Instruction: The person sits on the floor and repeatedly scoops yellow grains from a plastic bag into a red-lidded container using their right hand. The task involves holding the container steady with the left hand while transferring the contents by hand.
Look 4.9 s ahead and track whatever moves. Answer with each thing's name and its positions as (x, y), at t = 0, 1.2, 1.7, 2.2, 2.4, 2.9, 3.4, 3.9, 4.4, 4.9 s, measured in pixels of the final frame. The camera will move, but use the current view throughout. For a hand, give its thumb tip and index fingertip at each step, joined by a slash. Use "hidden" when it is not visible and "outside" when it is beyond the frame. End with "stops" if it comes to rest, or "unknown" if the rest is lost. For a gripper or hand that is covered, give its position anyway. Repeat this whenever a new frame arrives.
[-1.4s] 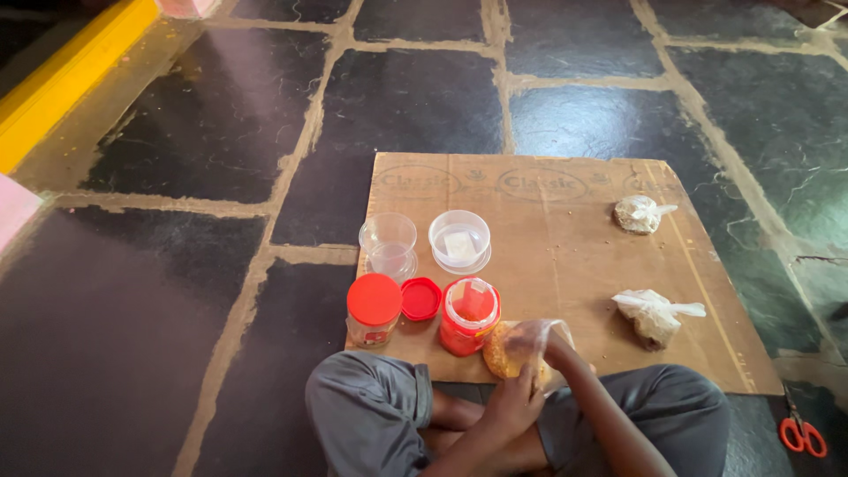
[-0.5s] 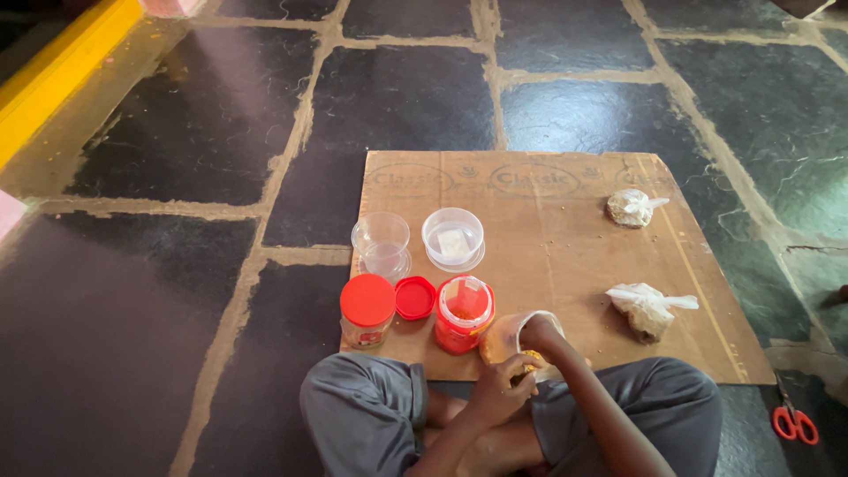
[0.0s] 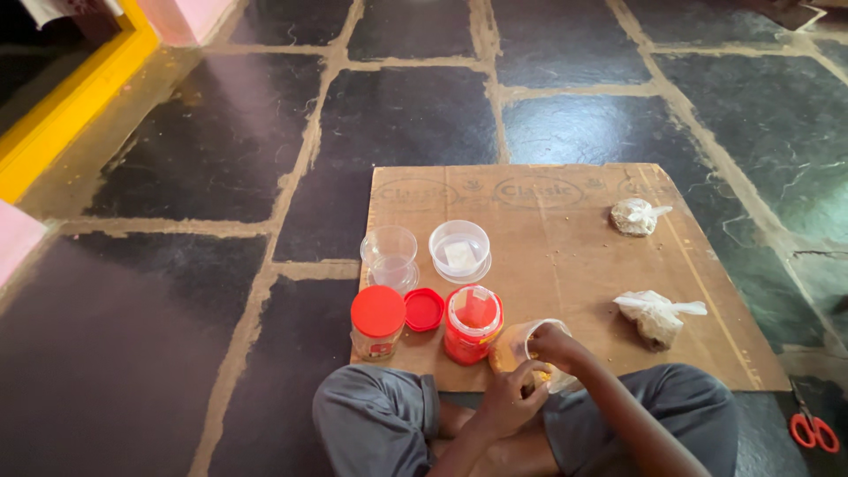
left hand: (545, 387)/(547, 371) (513, 363)/(511, 359) (420, 331)/(404, 322) (494, 349)/(438, 297) (490, 338)/(445, 296) (492, 334)/(449, 290) stops
right hand: (527, 347)/(527, 352) (526, 349)/(525, 353) (544, 351)/(540, 354) (495, 311)/(491, 312) (474, 318)/(474, 316) (474, 320)/(470, 312) (471, 312)/(469, 302) (465, 313)/(466, 300) stops

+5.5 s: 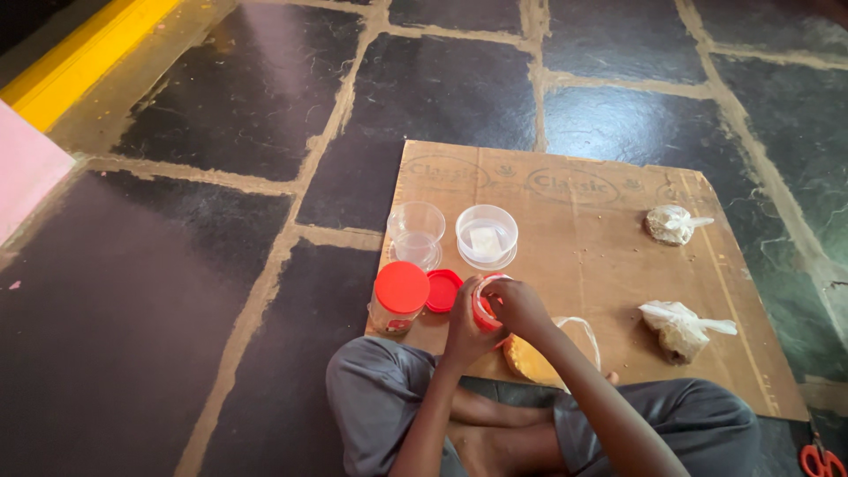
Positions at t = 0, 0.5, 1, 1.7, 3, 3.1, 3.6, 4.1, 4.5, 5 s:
clear plastic bag of yellow grains: (545, 355) (545, 355) (545, 355) (553, 349) (553, 335) (554, 334) (551, 338) stops
right hand: (489, 301)/(486, 296) (486, 300)/(484, 291) (567, 386)/(557, 382) (573, 366)/(565, 359) (536, 336)/(555, 311) (538, 331)/(554, 311) (525, 345)/(527, 338) (525, 345)/(529, 336) (528, 339)/(536, 332) (545, 339)/(539, 338)

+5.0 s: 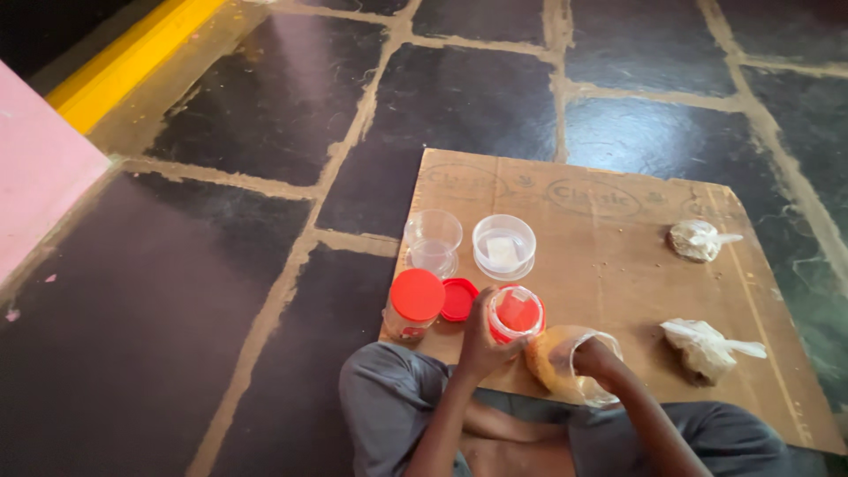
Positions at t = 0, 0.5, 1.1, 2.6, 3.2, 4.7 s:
right hand: (561, 357)/(555, 356) (587, 361)/(580, 364) (592, 318)/(584, 324) (517, 317)/(514, 310) (524, 324)/(514, 316) (551, 359)/(549, 347)

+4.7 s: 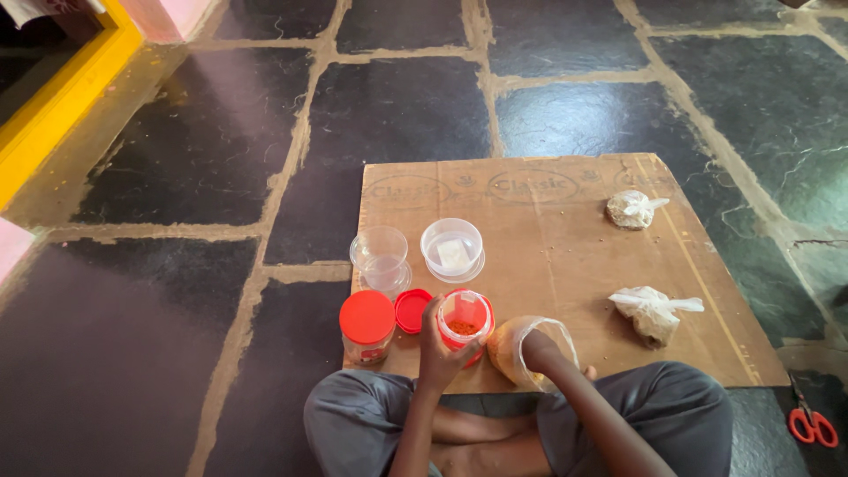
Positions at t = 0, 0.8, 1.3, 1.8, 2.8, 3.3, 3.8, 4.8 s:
clear plastic bag of yellow grains: (530, 352) (537, 365) (537, 365) (528, 355) (546, 379) (546, 379) (523, 355) (524, 354)
right hand: (515, 352)/(512, 340) (553, 349)/(549, 342) outside (532, 374)/(527, 376) outside (629, 463)/(605, 447) (525, 364)/(515, 354) (515, 361)/(511, 355)

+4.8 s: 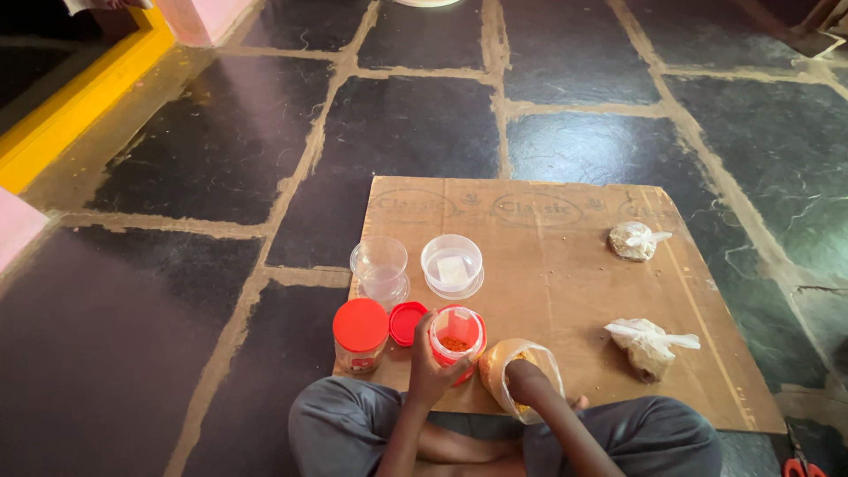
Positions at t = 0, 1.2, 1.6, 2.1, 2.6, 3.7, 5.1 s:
clear plastic bag of yellow grains: (518, 378) (519, 380) (514, 395) (514, 395) (514, 395) (518, 384) (513, 380)
right hand: (509, 384)/(505, 377) (512, 386)/(514, 383) (543, 391)/(541, 378) outside outside (506, 380)/(498, 372) (490, 372)/(493, 365)

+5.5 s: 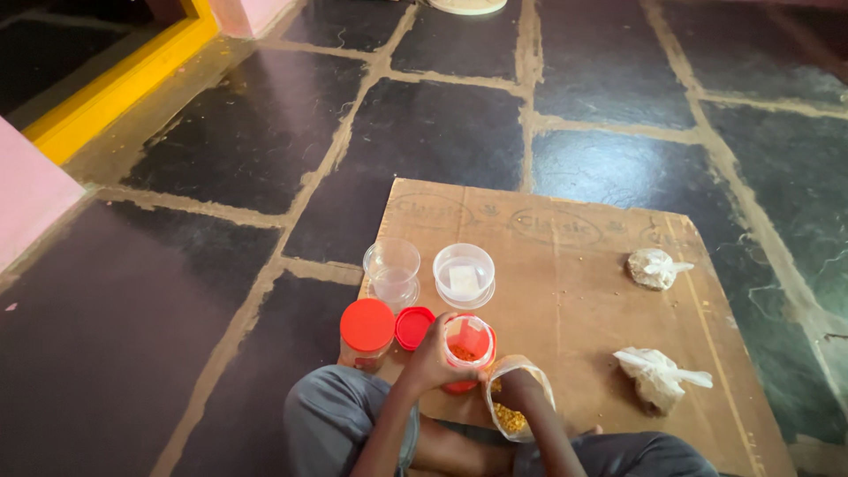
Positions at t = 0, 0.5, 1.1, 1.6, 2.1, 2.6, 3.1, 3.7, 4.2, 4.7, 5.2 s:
right hand: (487, 391)/(495, 378) (493, 398)/(504, 390) (497, 405)/(503, 395) (495, 395)/(502, 379) (493, 404)/(500, 382) (494, 384)/(501, 379) (498, 377)/(506, 361) (494, 382)/(503, 383) (492, 390)/(503, 379) (498, 391)/(510, 380) (494, 390)/(503, 378)

